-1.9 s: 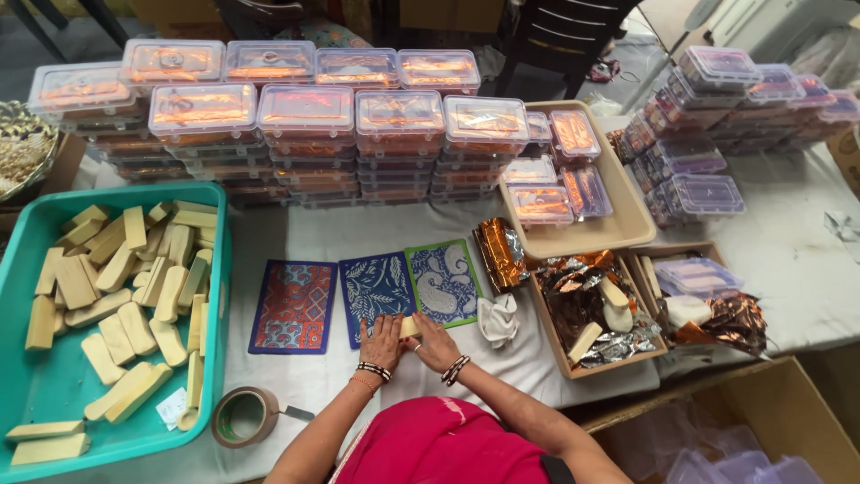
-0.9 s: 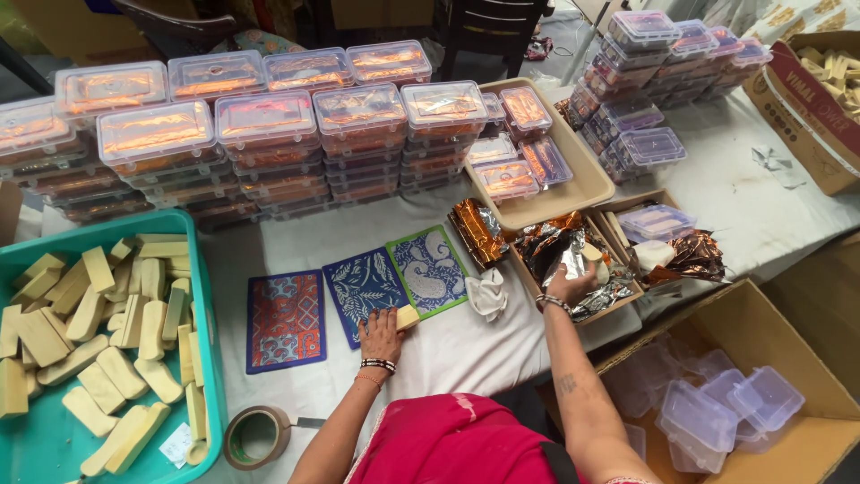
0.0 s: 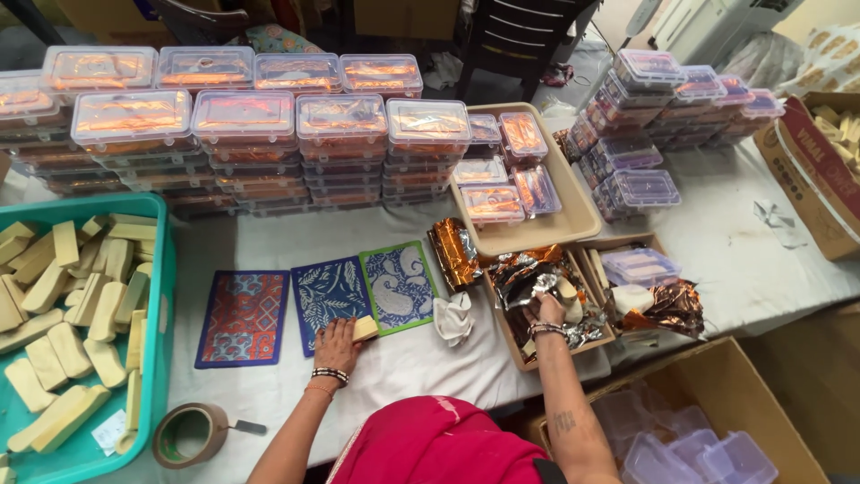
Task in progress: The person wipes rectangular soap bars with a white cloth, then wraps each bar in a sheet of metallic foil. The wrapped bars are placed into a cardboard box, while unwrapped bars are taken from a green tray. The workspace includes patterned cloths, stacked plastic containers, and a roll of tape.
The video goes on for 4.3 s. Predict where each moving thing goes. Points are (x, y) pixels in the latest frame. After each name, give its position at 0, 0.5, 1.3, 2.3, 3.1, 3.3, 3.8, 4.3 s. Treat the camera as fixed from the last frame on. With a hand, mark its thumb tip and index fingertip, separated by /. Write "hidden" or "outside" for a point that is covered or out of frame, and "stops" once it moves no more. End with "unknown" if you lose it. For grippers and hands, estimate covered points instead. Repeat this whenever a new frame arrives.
cream rectangular soap bar: (364, 328) (363, 326) (362, 327) (352, 318) (355, 333) (345, 329) (362, 331) (355, 337)
copper and silver foil sheet: (529, 281) (542, 279) (409, 270) (356, 291) (343, 300) (347, 300) (352, 297) (352, 294)
left hand: (360, 343)/(353, 316) (360, 341)/(351, 314) (360, 341)/(351, 316) (352, 331)/(340, 306) (352, 348)/(345, 319) (341, 345)/(338, 318) (358, 347)/(353, 317) (355, 348)/(349, 319)
right hand: (537, 291)/(537, 290) (573, 259)/(576, 257) (406, 325)/(402, 320) (376, 339)/(378, 339) (398, 337)/(396, 317) (377, 359)/(373, 335) (381, 348)/(381, 337) (361, 345)/(353, 315)

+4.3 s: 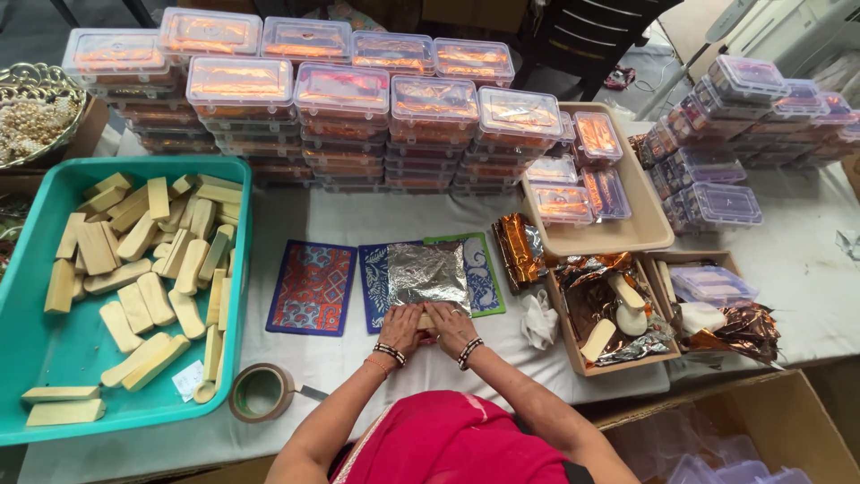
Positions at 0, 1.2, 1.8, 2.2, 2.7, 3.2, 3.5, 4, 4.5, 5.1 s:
left hand: (423, 333)/(420, 304) (414, 346)/(413, 341) (413, 322)/(415, 317) (414, 304)/(413, 301) (422, 298)/(428, 291) (429, 320)/(428, 296) (430, 320)/(428, 295) (427, 320)/(425, 298) (420, 324)/(421, 299) (417, 307)/(415, 295)
right hand: (432, 331)/(427, 300) (443, 324)/(440, 303) (444, 327)/(435, 309) (437, 323)/(435, 302) (439, 305)/(440, 295) (443, 299)/(443, 297) (460, 294)/(462, 294) (439, 317)/(437, 298) (437, 322)/(433, 297) (436, 304)/(434, 295)

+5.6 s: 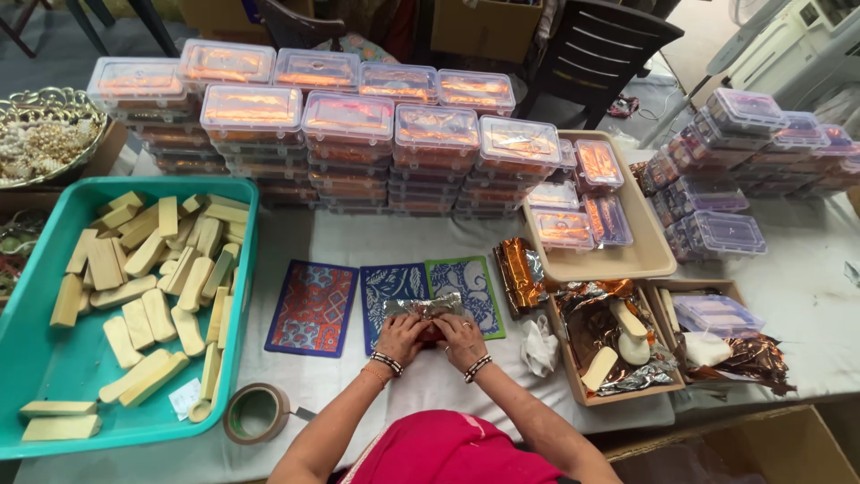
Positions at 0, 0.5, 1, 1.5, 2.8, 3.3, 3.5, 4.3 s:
copper and silver foil sheet: (426, 315) (427, 321) (429, 325) (431, 326) (429, 330) (429, 321) (425, 311) (411, 302)
left hand: (420, 343)/(428, 321) (419, 340)/(424, 322) (419, 324)/(419, 320) (420, 314)/(418, 315) (424, 335)/(423, 315) (406, 316)/(379, 299) (425, 318)/(427, 305) (429, 302)/(428, 303)
right hand: (439, 340)/(435, 317) (443, 339)/(437, 321) (443, 324)/(438, 318) (445, 313)/(447, 316) (442, 342)/(440, 317) (445, 334)/(445, 329) (446, 318)/(433, 323) (431, 344)/(440, 315)

